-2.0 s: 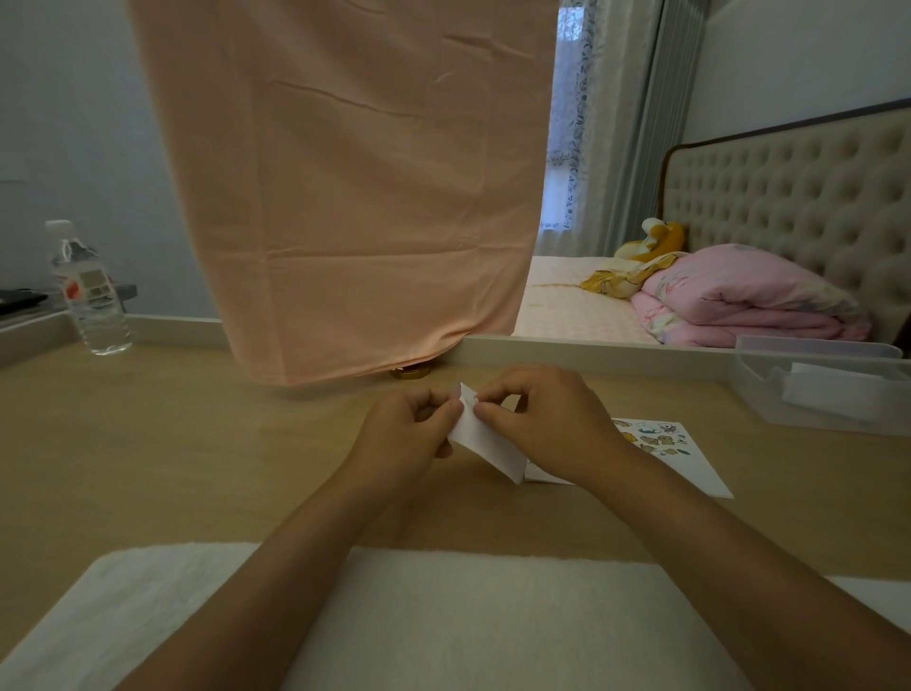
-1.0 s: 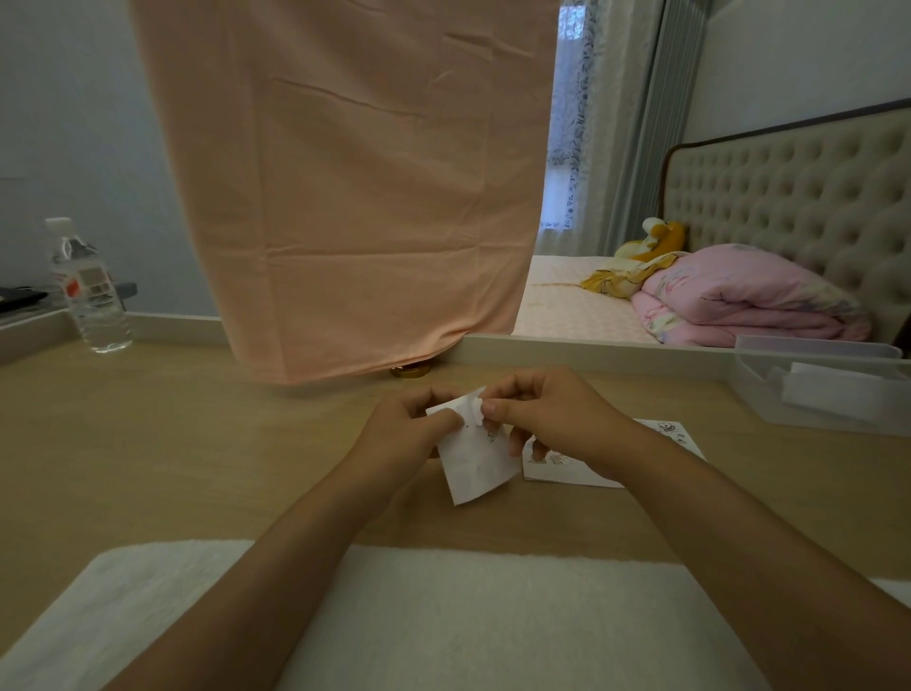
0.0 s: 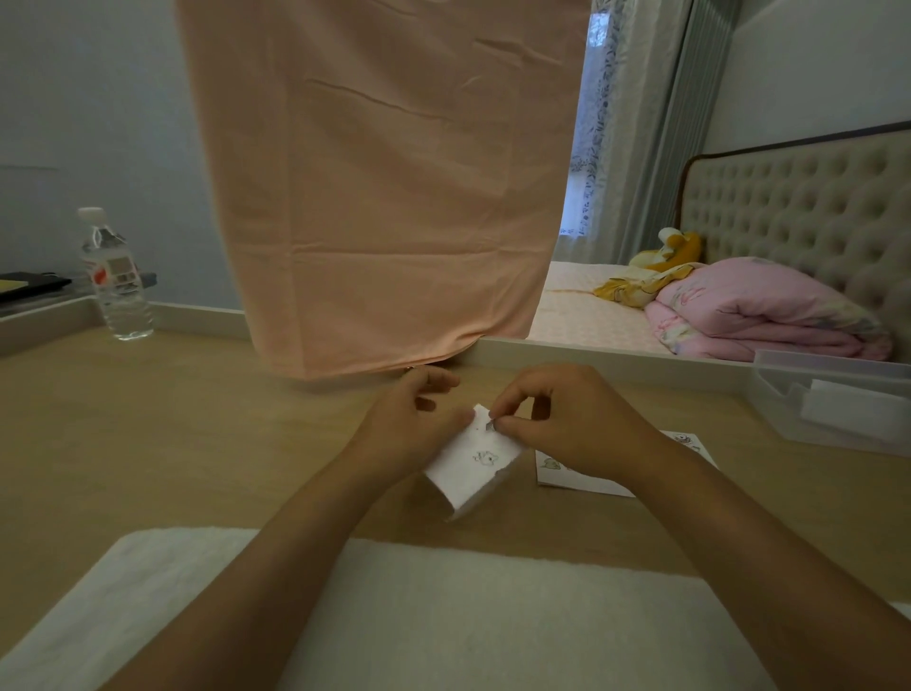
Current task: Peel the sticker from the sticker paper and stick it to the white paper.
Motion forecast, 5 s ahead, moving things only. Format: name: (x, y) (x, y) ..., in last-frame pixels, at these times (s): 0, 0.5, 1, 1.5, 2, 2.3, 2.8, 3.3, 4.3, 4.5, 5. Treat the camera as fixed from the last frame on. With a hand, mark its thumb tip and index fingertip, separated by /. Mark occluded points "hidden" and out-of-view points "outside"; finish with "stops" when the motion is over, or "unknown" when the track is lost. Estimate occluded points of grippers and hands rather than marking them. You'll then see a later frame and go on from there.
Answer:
small white sticker backing sheet: (471, 463) (494, 488) (484, 489) (479, 489) (471, 480) stops
small patterned cartoon sticker: (485, 420) (497, 417) (500, 413) (501, 403) (500, 408) (502, 406) (588, 392) (645, 413) (594, 457) (595, 457) (614, 461)
small black-outlined animal sticker: (485, 459) (479, 459) (474, 459) hidden hidden hidden hidden (454, 463) stops
left hand: (467, 403)/(461, 381) (521, 458)/(502, 402) (500, 462)/(504, 426) (490, 457)/(479, 412) (494, 409)/(500, 429) (498, 408)/(504, 428) (579, 392)/(581, 410) (642, 412)/(647, 425) (605, 455)/(611, 446) (605, 455)/(610, 445) (606, 453)/(616, 432)
right hand: (494, 422)/(490, 419) (502, 412)/(499, 421) (503, 409)/(499, 418) (509, 394)/(499, 401) (518, 404)/(498, 412) (534, 401)/(507, 367) (589, 377)/(592, 390) (648, 405)/(648, 414) (626, 464)/(642, 475) (625, 463)/(636, 471) (627, 459)/(645, 433)

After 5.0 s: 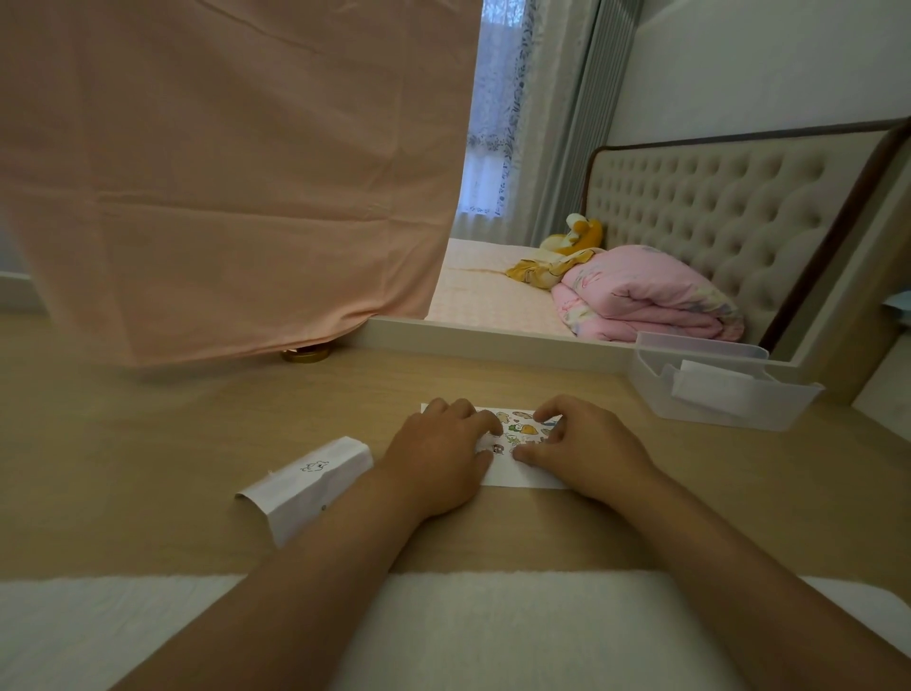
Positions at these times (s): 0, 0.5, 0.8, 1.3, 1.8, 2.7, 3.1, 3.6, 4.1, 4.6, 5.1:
small white sticker backing sheet: (305, 486) (305, 486) (305, 486) (305, 486) (305, 486) (305, 486) (305, 486) (305, 486) (305, 486) (350, 500) (357, 465)
small patterned cartoon sticker: (499, 448) (518, 451) (516, 449) (516, 449) (516, 449) (516, 449) (516, 449) (516, 449) (516, 449) hidden hidden
left hand: (492, 441)/(503, 418) (490, 448)/(527, 423) (489, 449)/(508, 406) (493, 446)/(511, 423) (511, 464)/(518, 432) (495, 461)/(501, 420) (497, 465)/(502, 442) (501, 447)/(498, 407) (513, 445)/(498, 406) (379, 467)/(376, 399) (359, 473)/(366, 409)
right hand: (513, 446)/(533, 417) (540, 446)/(529, 433) (537, 449)/(515, 417) (541, 473)/(507, 438) (541, 470)/(510, 450) (519, 465)/(514, 418) (523, 464)/(520, 417) (513, 456)/(512, 411) (542, 434)/(552, 402) (431, 441)/(419, 403) (398, 445)/(384, 399)

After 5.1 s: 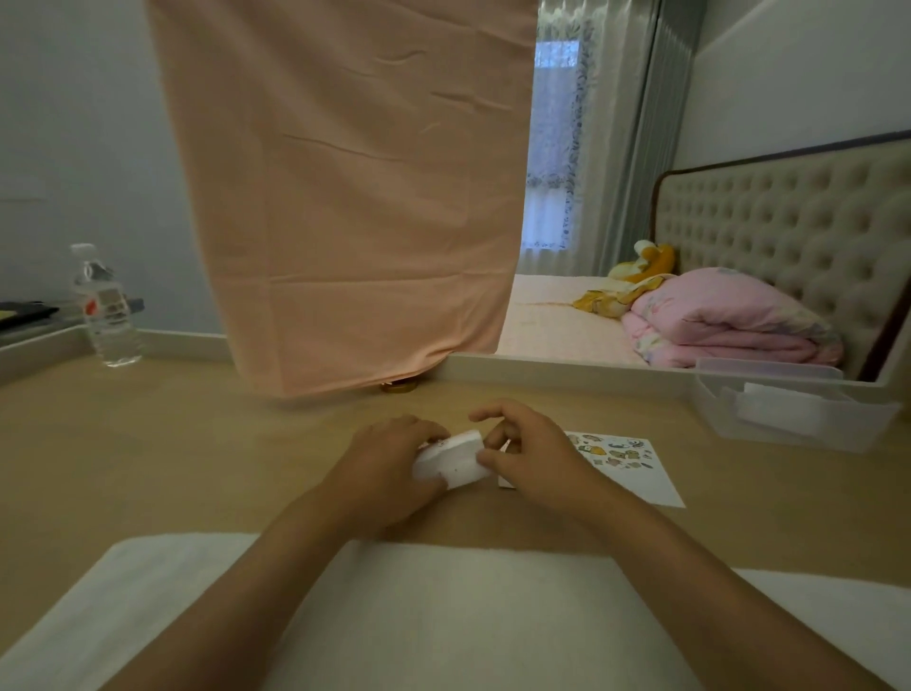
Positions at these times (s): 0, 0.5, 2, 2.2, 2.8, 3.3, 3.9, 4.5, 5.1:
small white sticker backing sheet: (451, 460) (526, 432) (532, 428) (532, 454) stops
left hand: (450, 472)/(453, 424) (509, 414)/(502, 433) (539, 445)/(536, 409) (498, 419)/(501, 382) (511, 439)/(526, 440) (525, 435)/(534, 424) (528, 442)/(540, 433) (518, 433)/(530, 429) (518, 433)/(531, 430)
right hand: (479, 452)/(467, 416) (558, 439)/(542, 416) (533, 421)/(531, 421) (549, 426)/(533, 419) (527, 433)/(524, 419) (531, 431)/(527, 417) (535, 432)/(522, 432) (529, 430)/(516, 435) (527, 427)/(520, 433)

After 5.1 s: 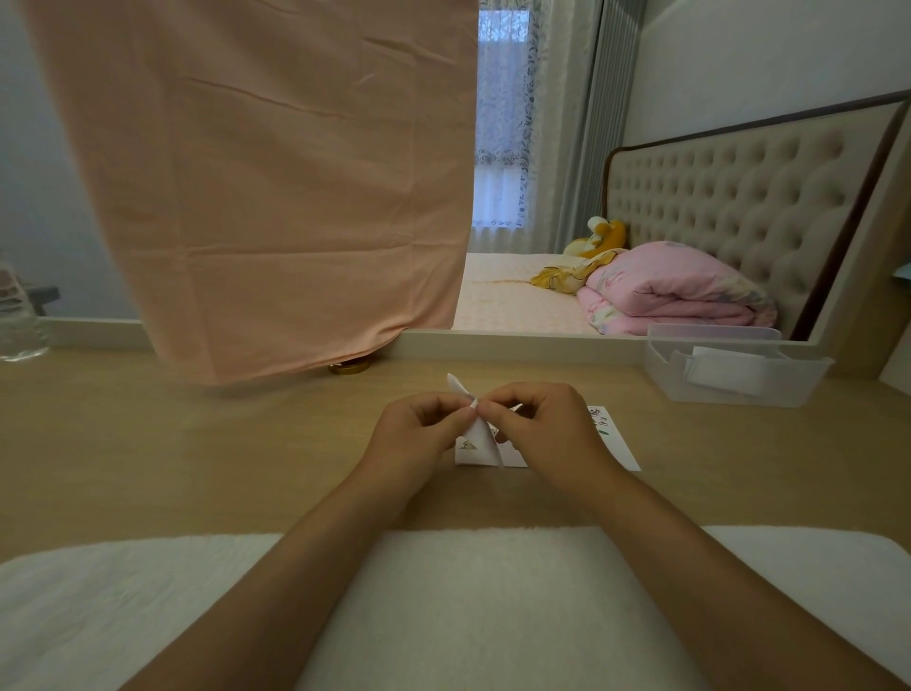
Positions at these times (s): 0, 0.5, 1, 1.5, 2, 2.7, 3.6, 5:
small white sticker backing sheet: (480, 426) (482, 422) (483, 420) (484, 415) (480, 416) (464, 428) (468, 449) (439, 437)
small black-outlined animal sticker: hidden hidden hidden hidden (492, 401) (486, 419) (480, 411) (565, 439)
left hand: (471, 407)/(485, 403) (471, 407)/(486, 407) (471, 403)/(480, 403) (469, 405)/(481, 404) (456, 399)/(468, 399) (494, 428)/(483, 403) (467, 399)/(482, 415) (533, 429)/(548, 423)
right hand: (480, 400)/(472, 407) (486, 399)/(481, 407) (481, 397)/(479, 402) (489, 398)/(485, 405) (496, 399)/(494, 388) (498, 429)/(481, 409) (489, 405)/(485, 408) (561, 433)/(572, 445)

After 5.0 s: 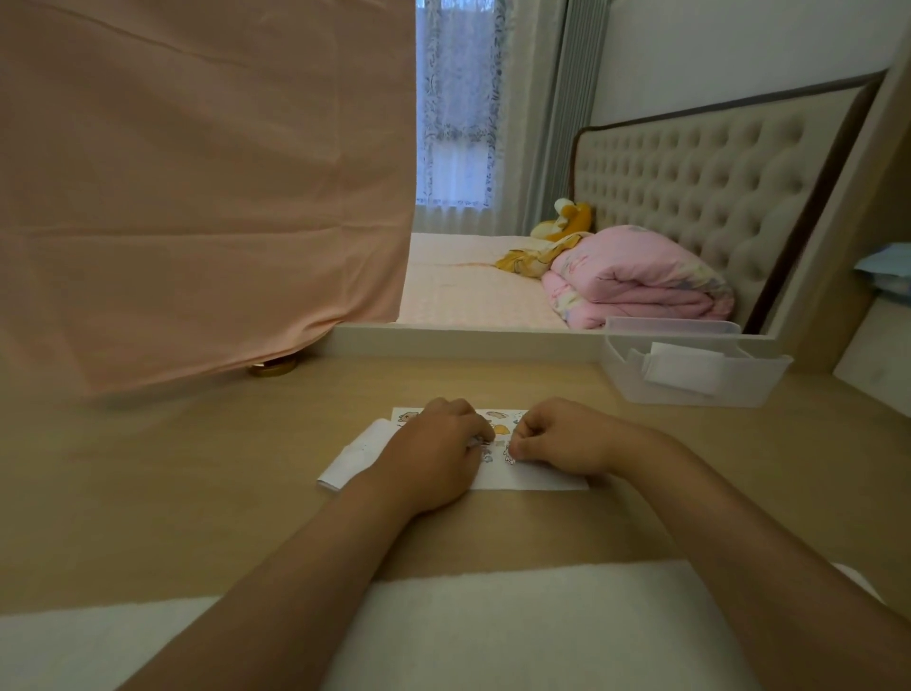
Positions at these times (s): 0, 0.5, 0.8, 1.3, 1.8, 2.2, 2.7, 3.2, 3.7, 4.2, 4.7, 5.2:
small white sticker backing sheet: (356, 456) (356, 456) (356, 456) (356, 456) (356, 456) (356, 456) (356, 456) (356, 456) (356, 456) (356, 456) (296, 454) (379, 401)
left hand: (474, 443)/(492, 434) (484, 446)/(497, 426) (481, 456)/(507, 454) (494, 466)/(512, 438) (491, 466)/(502, 451) (488, 473)/(488, 429) (466, 438)/(462, 397) (464, 441)/(459, 400) (461, 441)/(455, 402) (451, 421)/(437, 408) (296, 492)/(291, 418) (349, 407)/(346, 355)
right hand: (505, 447)/(516, 462) (502, 452)/(519, 427) (503, 454)/(522, 440) (518, 460)/(504, 451) (523, 467)/(496, 444) (524, 467)/(503, 454) (495, 450)/(498, 430) (502, 432)/(514, 396) (481, 435)/(487, 397) (483, 421)/(507, 390) (349, 449)/(328, 399) (412, 383)/(396, 383)

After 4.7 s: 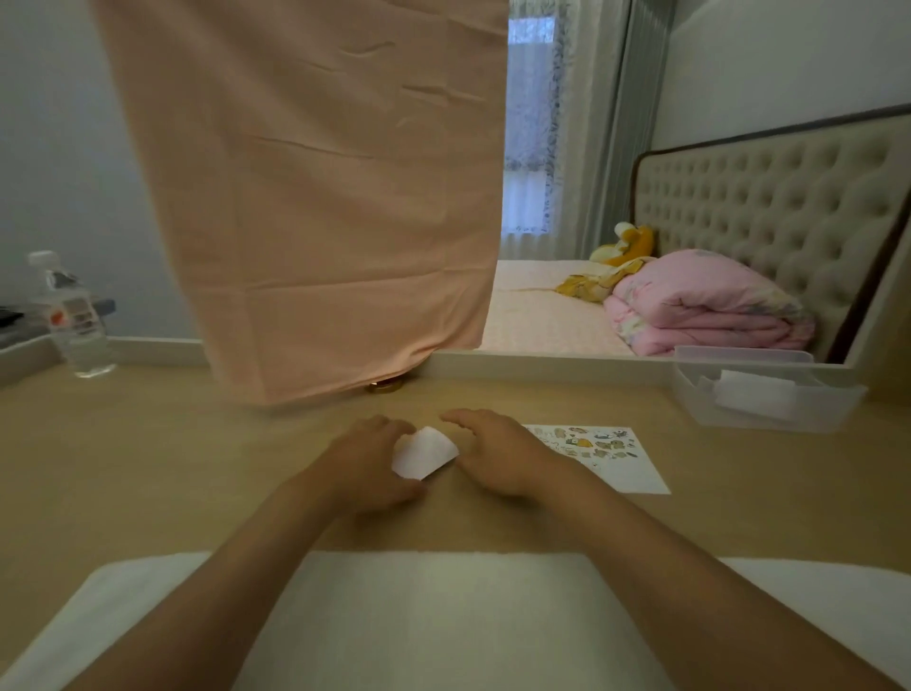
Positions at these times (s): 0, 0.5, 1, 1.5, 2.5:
small white sticker backing sheet: (423, 453) (486, 414) (740, 352) (733, 359) hidden
left hand: (424, 482)/(413, 425) (465, 418)/(461, 377) (684, 381)/(680, 343) (716, 401)/(702, 362) (653, 387)/(642, 356)
right hand: (461, 451)/(442, 412) (511, 400)/(498, 400) (766, 356)/(752, 356) (757, 347)/(735, 337) (692, 379)/(696, 360)

